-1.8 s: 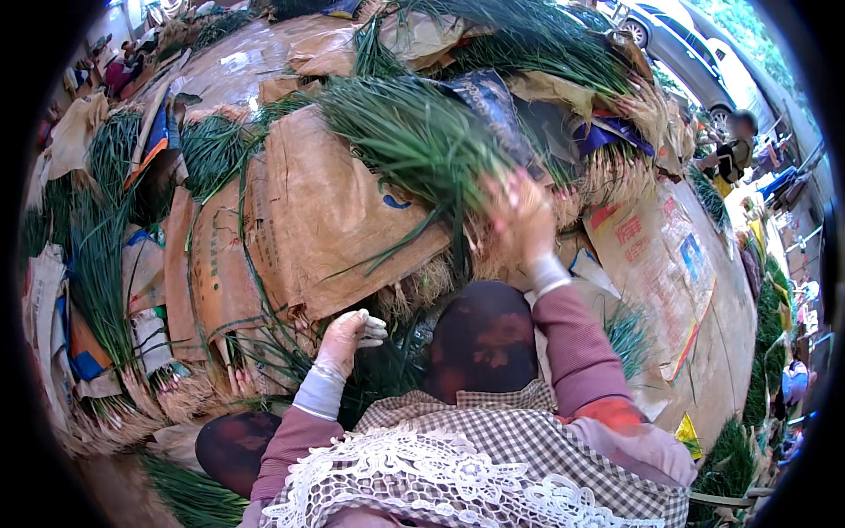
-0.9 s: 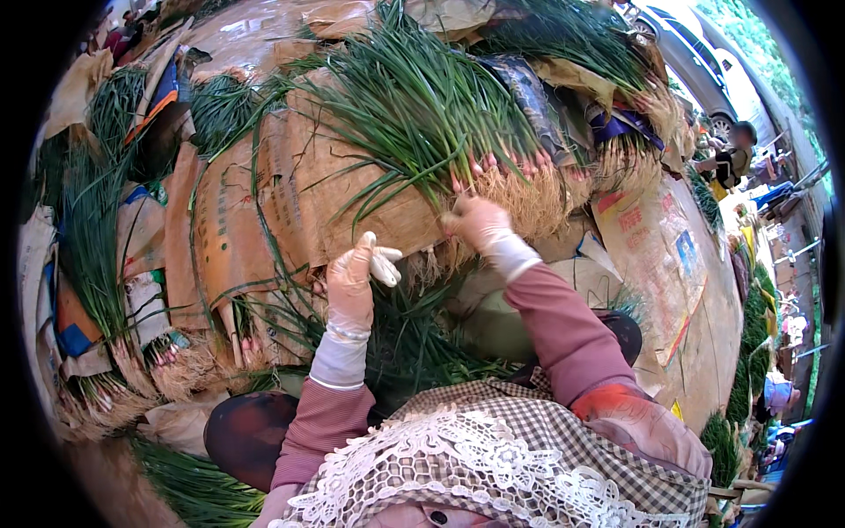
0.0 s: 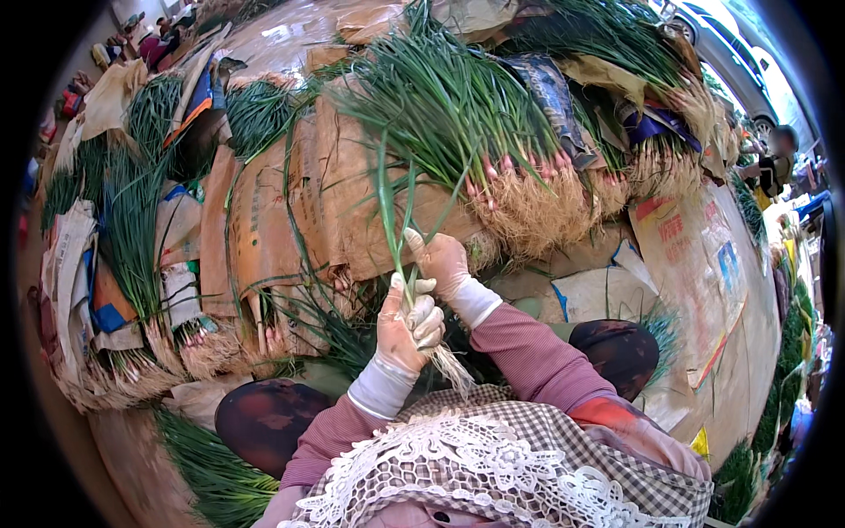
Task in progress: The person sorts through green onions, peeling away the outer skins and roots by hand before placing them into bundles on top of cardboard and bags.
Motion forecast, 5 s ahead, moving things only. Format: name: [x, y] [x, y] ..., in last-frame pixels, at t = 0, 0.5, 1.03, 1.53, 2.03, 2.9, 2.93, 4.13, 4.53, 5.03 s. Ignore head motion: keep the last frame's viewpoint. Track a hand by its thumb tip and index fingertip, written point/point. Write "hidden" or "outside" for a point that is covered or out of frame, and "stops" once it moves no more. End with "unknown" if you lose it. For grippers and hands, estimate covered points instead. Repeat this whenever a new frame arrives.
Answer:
bunch of peeled green onions: [399, 264] [383, 249] [371, 246] [388, 254] [405, 251] [373, 241] [373, 241] [390, 244] [353, 232] [416, 255]
left hand: [394, 281]/[430, 288] [397, 260]/[422, 265] [408, 242]/[434, 239] [417, 258]/[430, 266] [432, 267]/[442, 276] [400, 250]/[421, 251] [400, 251]/[423, 251] [413, 248]/[430, 244] [368, 233]/[379, 258] [428, 263]/[448, 271]
right hand: [414, 229]/[428, 253] [481, 203]/[493, 201] [462, 228]/[473, 220] [475, 291]/[477, 282] [465, 250]/[476, 237] [471, 166]/[476, 168] [473, 160]/[480, 162] [454, 283]/[459, 279] [490, 138]/[489, 151] [435, 219]/[435, 231]

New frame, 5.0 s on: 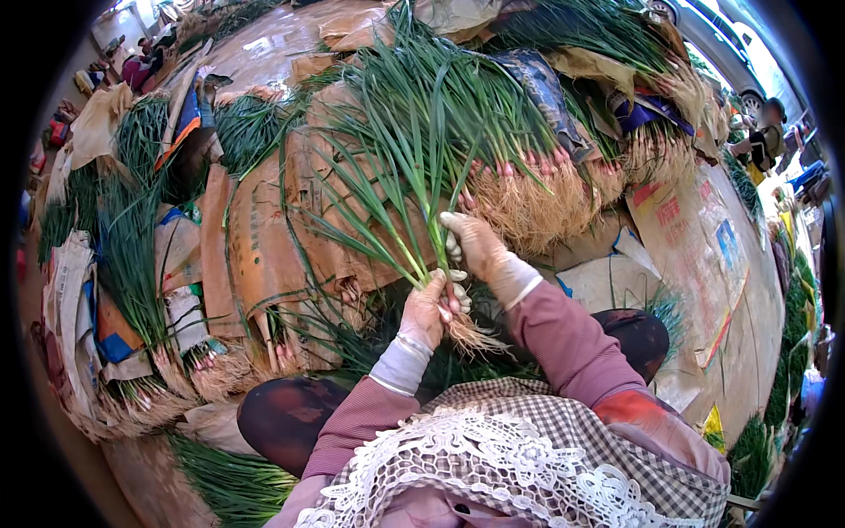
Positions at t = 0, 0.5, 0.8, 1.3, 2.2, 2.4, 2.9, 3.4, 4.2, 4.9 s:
bunch of peeled green onions: [422, 261] [424, 262] [428, 264] [422, 272] [387, 255] [392, 268] [397, 265] [397, 272] [400, 238] [400, 258]
left hand: [435, 269]/[456, 275] [429, 267]/[455, 266] [428, 271]/[457, 273] [425, 278]/[455, 282] [405, 266]/[420, 271] [430, 279]/[444, 280] [434, 268]/[448, 270] [421, 268]/[437, 279] [431, 245]/[444, 232] [433, 266]/[445, 271]
right hand: [439, 224]/[438, 236] [443, 227]/[430, 241] [453, 224]/[436, 242] [443, 275]/[445, 277] [449, 305]/[453, 299] [454, 203]/[467, 191] [453, 264]/[455, 271] [459, 269]/[455, 280] [471, 324]/[473, 317] [495, 154]/[503, 161]

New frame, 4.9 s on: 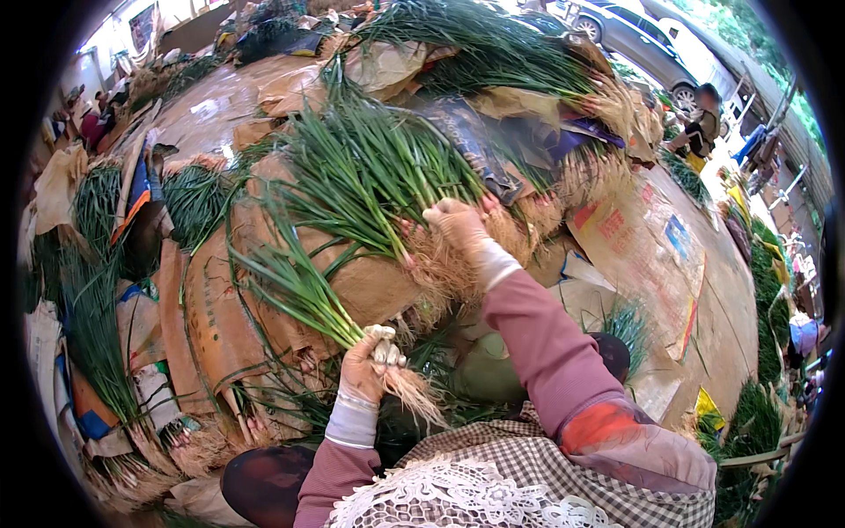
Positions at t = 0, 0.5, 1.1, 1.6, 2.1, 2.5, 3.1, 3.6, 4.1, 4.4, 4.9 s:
bunch of peeled green onions: [341, 327] [348, 336] [324, 342] [322, 334] [354, 337] [350, 342] [347, 341] [330, 343] [319, 332] [330, 334] [345, 335]
small single green onion: hidden hidden hidden hidden hidden hidden [385, 251] [354, 282] stops
left hand: [373, 330]/[386, 333] [372, 331]/[386, 344] [349, 345]/[363, 359] [345, 326]/[362, 334] [386, 337]/[393, 346] [365, 337]/[376, 365] [367, 341]/[395, 335] [363, 334]/[377, 333] [350, 331]/[366, 328] [361, 326]/[378, 324] [377, 333]/[385, 341]
right hand: [418, 210]/[427, 215] [395, 317]/[394, 309] [411, 370]/[421, 361] [400, 276]/[412, 276] [364, 306]/[374, 296] [378, 287]/[365, 302] [414, 278]/[426, 272] [397, 294]/[395, 290] [426, 260]/[432, 250] [402, 318]/[405, 311] [370, 294]/[365, 305]

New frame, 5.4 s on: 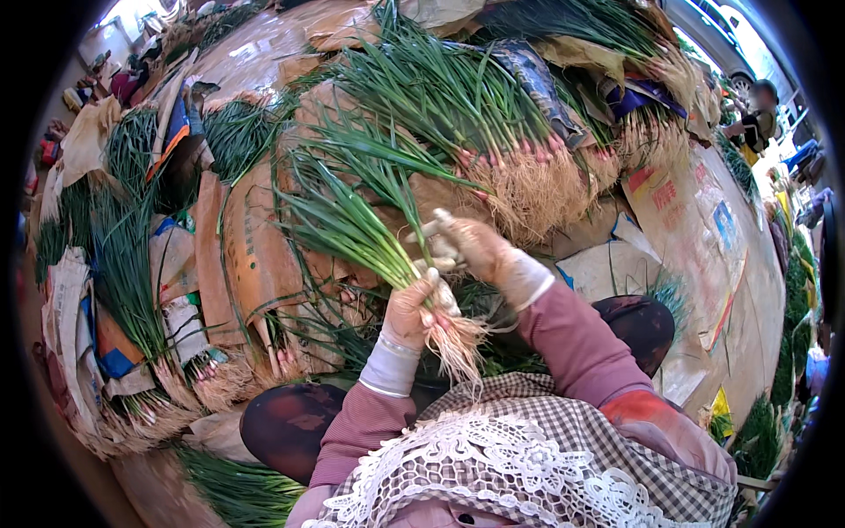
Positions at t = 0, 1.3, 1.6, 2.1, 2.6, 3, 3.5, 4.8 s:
bunch of peeled green onions: [397, 264] [331, 271] [383, 271] [386, 269] [395, 269] [407, 256] [425, 240] [350, 237]
left hand: [430, 271]/[446, 269] [362, 261]/[379, 235] [414, 264]/[429, 259] [414, 270]/[427, 269] [424, 278]/[436, 277] [426, 275]/[442, 277] [440, 254]/[450, 269] [366, 263]/[394, 234]
right hand: [443, 211]/[427, 229] [470, 141]/[466, 155] [443, 291]/[455, 278] [427, 235]/[420, 248] [424, 234]/[428, 239] [441, 190]/[428, 200] [450, 164]/[447, 177] [514, 313]/[515, 309]

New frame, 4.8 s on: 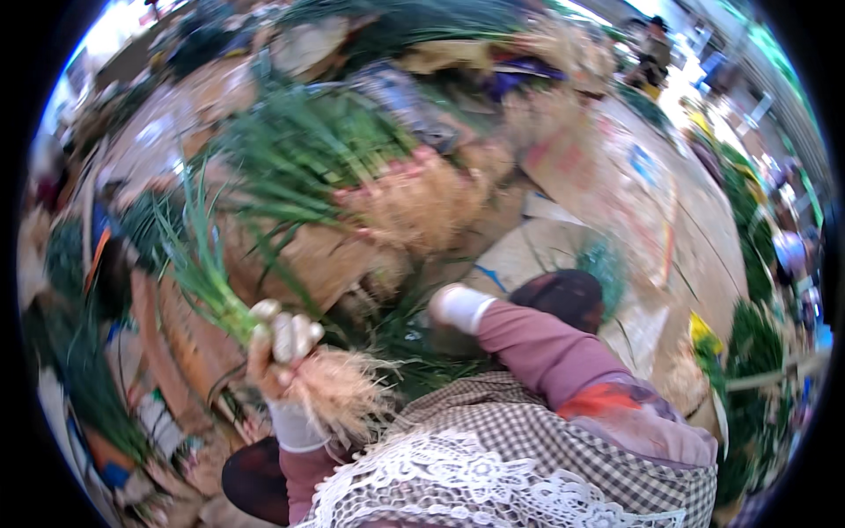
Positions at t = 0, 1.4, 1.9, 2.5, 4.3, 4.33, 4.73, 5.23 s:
bunch of peeled green onions: [238, 317] [312, 315] [268, 333] [223, 379] [275, 318] [277, 313] [275, 318] [297, 323]
small single green onion: hidden hidden hidden [268, 292] [261, 241] stops
left hand: [260, 334]/[272, 302] [346, 303]/[356, 305] [288, 326]/[300, 318] [244, 381]/[254, 372] [299, 319]/[311, 300] [304, 318]/[316, 300] [308, 312]/[320, 299] [324, 317]/[337, 316]
right hand: [439, 324]/[440, 319] [330, 285]/[340, 295] [397, 225]/[390, 247] [301, 302]/[308, 293] [359, 269]/[363, 257] [350, 250]/[358, 242] [333, 285]/[332, 282] [334, 280]/[336, 298]

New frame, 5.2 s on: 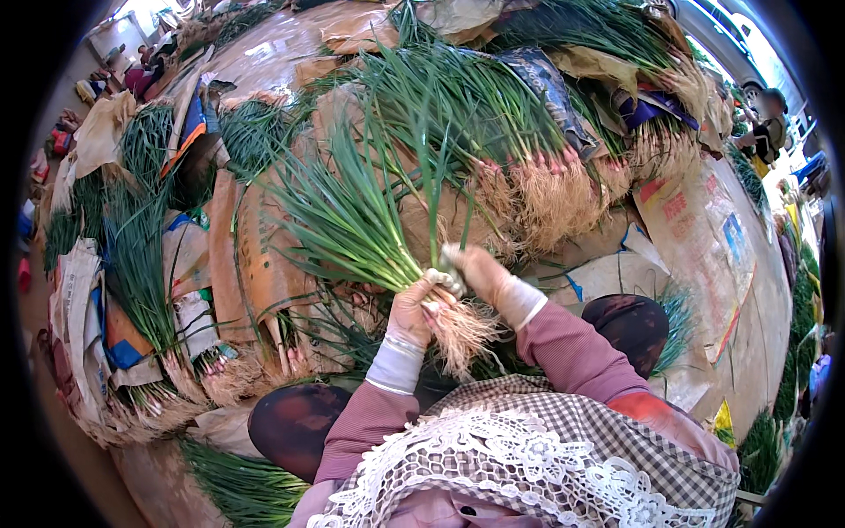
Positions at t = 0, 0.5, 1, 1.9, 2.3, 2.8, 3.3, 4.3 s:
bunch of peeled green onions: [401, 269] [409, 265] [371, 259] [413, 270] [408, 270] [377, 264] [380, 260] [400, 269]
left hand: [434, 273]/[446, 277] [434, 280]/[445, 279] [401, 268]/[413, 256] [445, 280]/[452, 278] [438, 276]/[445, 279] [409, 268]/[417, 266] [403, 268]/[427, 250] [425, 275]/[445, 262]
right hand: [452, 242]/[447, 259] [430, 214]/[425, 235] [456, 241]/[460, 232] [435, 247]/[453, 249] [447, 229]/[450, 213] [463, 293]/[469, 295] [488, 142]/[489, 156] [481, 163]/[485, 154]

